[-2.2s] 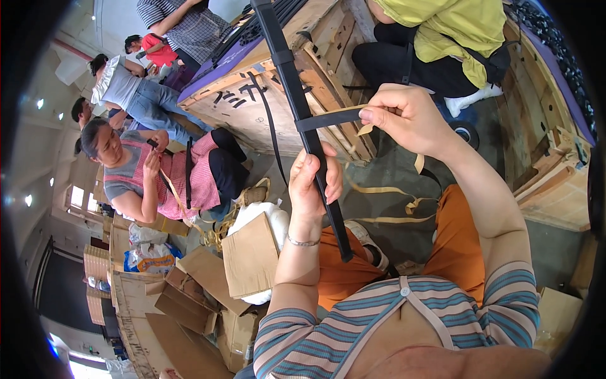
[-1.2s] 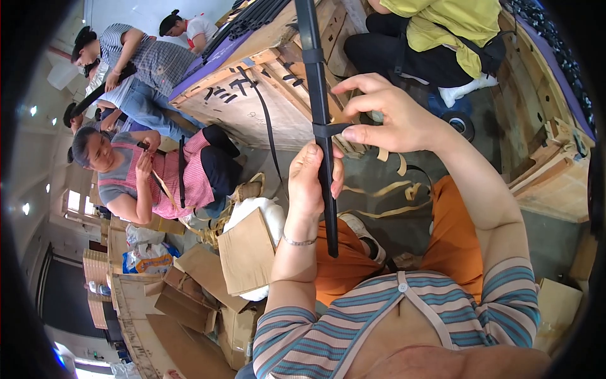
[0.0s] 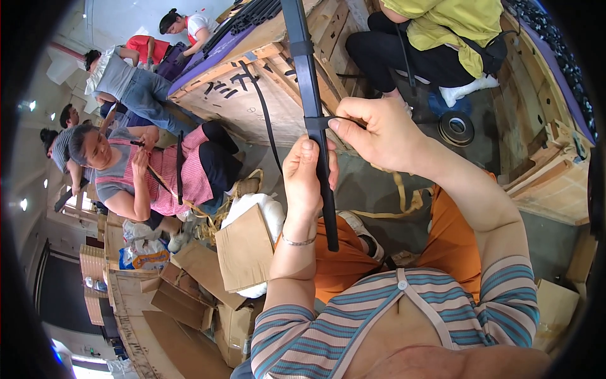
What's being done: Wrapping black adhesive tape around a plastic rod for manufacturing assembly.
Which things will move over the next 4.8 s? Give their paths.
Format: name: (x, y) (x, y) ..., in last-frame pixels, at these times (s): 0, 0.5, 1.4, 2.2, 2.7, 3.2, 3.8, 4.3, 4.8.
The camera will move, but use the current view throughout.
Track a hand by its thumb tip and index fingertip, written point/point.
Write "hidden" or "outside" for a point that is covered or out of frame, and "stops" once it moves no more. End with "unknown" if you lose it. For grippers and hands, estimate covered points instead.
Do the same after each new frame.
black plastic rod: (310, 95) (345, 83) (325, 90) (363, 83) (326, 84) (319, 89) stops
black tape strip with tan backing: (341, 120) (365, 137) (352, 103) (376, 84) (358, 98) (342, 115) (337, 120) (340, 120) (344, 113)
left hand: (304, 139)/(331, 146) (334, 156)/(362, 165) (335, 147)/(339, 162) (347, 154)/(376, 176) (331, 137)/(342, 144) (327, 139)/(339, 146) unknown
right hand: (336, 125)/(346, 133) (352, 114)/(357, 117) (340, 113)/(331, 118) (363, 66)/(354, 67) (360, 94)/(359, 111) (338, 117)/(343, 129) (333, 121)/(341, 131) (333, 120)/(338, 126) (330, 116)/(333, 116)

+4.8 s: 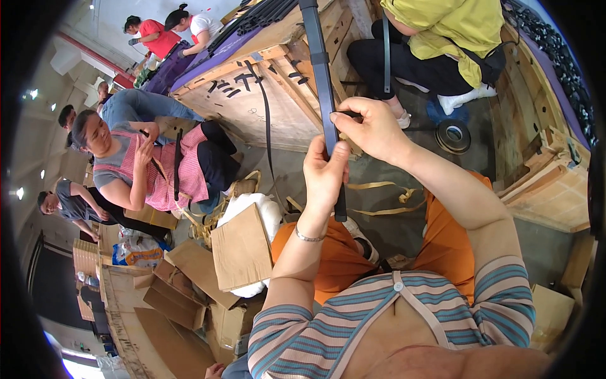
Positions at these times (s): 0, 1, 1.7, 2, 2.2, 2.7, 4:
black plastic rod: (325, 90) (317, 101) (313, 93) (311, 92) (303, 92) (284, 95) (304, 98)
black tape strip with tan backing: (347, 116) (338, 113) (336, 123) stops
left hand: (339, 140)/(339, 145) (318, 139)/(332, 133) (318, 138)/(325, 134) (331, 138)/(314, 136) (320, 137)/(310, 135) (297, 143)/(312, 137) (313, 141)/(332, 141)
right hand: (333, 117)/(336, 118) (345, 111)/(349, 120) (346, 124)/(353, 124) (351, 125)/(361, 126) (354, 124)/(364, 124) (356, 120)/(366, 121) (348, 127)/(357, 131)

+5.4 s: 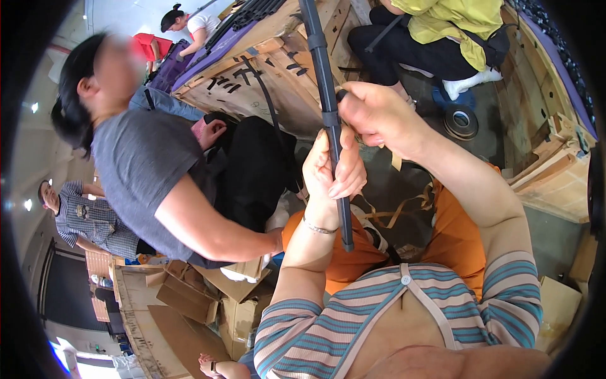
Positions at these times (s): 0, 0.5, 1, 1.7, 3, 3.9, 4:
black plastic rod: (327, 90) (338, 85) (380, 63) (292, 51) (309, 66) (319, 65) (320, 65)
black tape strip with tan backing: (343, 97) (357, 91) (428, 124) (359, 124) (357, 114) stops
left hand: (317, 127)/(343, 140) (332, 123)/(346, 139) (361, 144)/(376, 156) (326, 122)/(337, 128) (299, 124)/(336, 125) (312, 124)/(342, 129) (312, 124)/(342, 129)
right hand: (339, 96)/(330, 113) (347, 106)/(329, 110) (386, 60)/(371, 65) (360, 117)/(368, 123) (352, 95)/(355, 108) (339, 107)/(344, 111) (339, 107)/(344, 111)

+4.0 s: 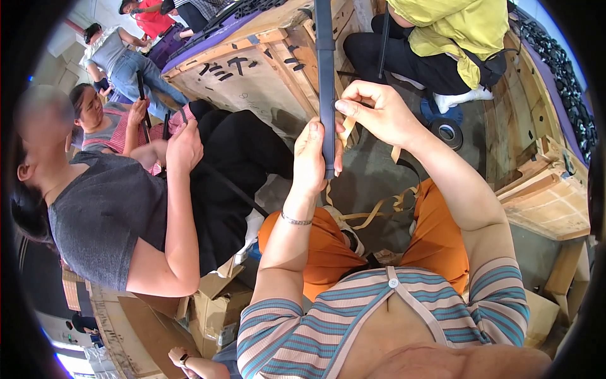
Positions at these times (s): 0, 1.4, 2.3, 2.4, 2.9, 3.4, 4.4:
black plastic rod: (326, 62) (325, 62) (331, 58) (334, 58) (328, 61) (312, 65) (291, 71)
black tape strip with tan backing: (352, 114) (351, 112) (352, 109) (355, 105) (337, 111) (348, 111) (351, 109)
left hand: (309, 120)/(338, 129) (310, 122)/(340, 135) (321, 122)/(344, 134) (341, 130)/(342, 134) (327, 132)/(333, 127) (320, 130)/(330, 127) (321, 128)/(327, 125)
right hand: (339, 106)/(342, 111) (339, 105)/(343, 107) (336, 104)/(340, 111) (338, 103)/(345, 105) (340, 112)/(350, 118) (362, 113)/(372, 120) (371, 109)/(384, 118)

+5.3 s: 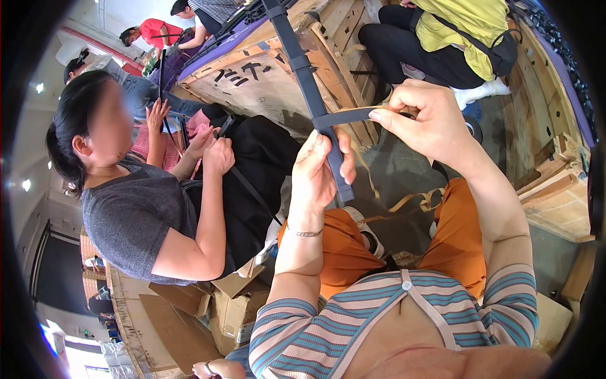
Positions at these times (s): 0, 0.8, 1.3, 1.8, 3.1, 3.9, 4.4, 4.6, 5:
black plastic rod: (305, 80) (303, 82) (319, 82) (321, 91) (348, 84) (328, 66) (269, 56) (259, 48) (242, 32)
black tape strip with tan backing: (360, 115) (355, 129) (345, 135) (347, 142) (369, 92) (381, 90) (385, 125) (390, 126) (400, 133)
left hand: (316, 132)/(343, 122) (301, 139)/(333, 147) (315, 135)/(348, 150) (320, 147)/(348, 166) (371, 141)/(372, 152) (334, 127)/(348, 129) (289, 103)/(297, 103) (285, 101)/(292, 102) (269, 45)/(271, 50)
right hand: (382, 115)/(397, 117) (379, 129)/(393, 126) (350, 140)/(358, 142) (351, 147)/(356, 154) (344, 103)/(346, 107) (362, 99)/(358, 97) (374, 139)/(374, 139) (379, 140)/(380, 140) (392, 147)/(396, 143)

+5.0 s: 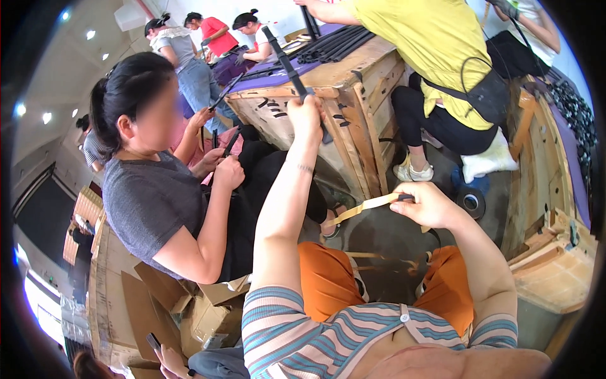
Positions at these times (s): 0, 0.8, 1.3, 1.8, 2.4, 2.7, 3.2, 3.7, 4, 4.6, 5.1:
black plastic rod: (294, 78) (281, 60) (257, 72) (257, 72) (257, 72) (257, 72) (257, 72) (257, 72) (257, 72) hidden hidden
black plastic rod: hidden hidden hidden hidden (292, 41) (315, 74) (321, 71) (326, 97) (379, 137) (339, 117) (301, 111)
black tape strip with tan backing: (402, 197) (393, 198) (403, 204) (408, 200) (404, 202) (402, 197) (414, 191) (418, 185) (386, 203) (390, 185) (405, 162)
left hand: (311, 93)/(312, 98) (312, 55)/(299, 62) (284, 51)/(273, 61) (280, 52)/(269, 57) (288, 44)/(287, 46) (290, 97)/(301, 99) (331, 112)/(335, 121) (336, 141)/(356, 155) (380, 189)/(373, 190) (352, 167)/(345, 168) (326, 149)/(319, 154)
right hand: (393, 208)/(397, 204) (387, 208)/(388, 200) (395, 211)/(396, 211) (401, 204)/(403, 206) (397, 207)/(398, 206) (404, 194)/(409, 197) (417, 191)/(417, 198) (418, 190)/(418, 197) (388, 207)/(387, 216) (408, 197)/(403, 196) (437, 157)/(437, 165)

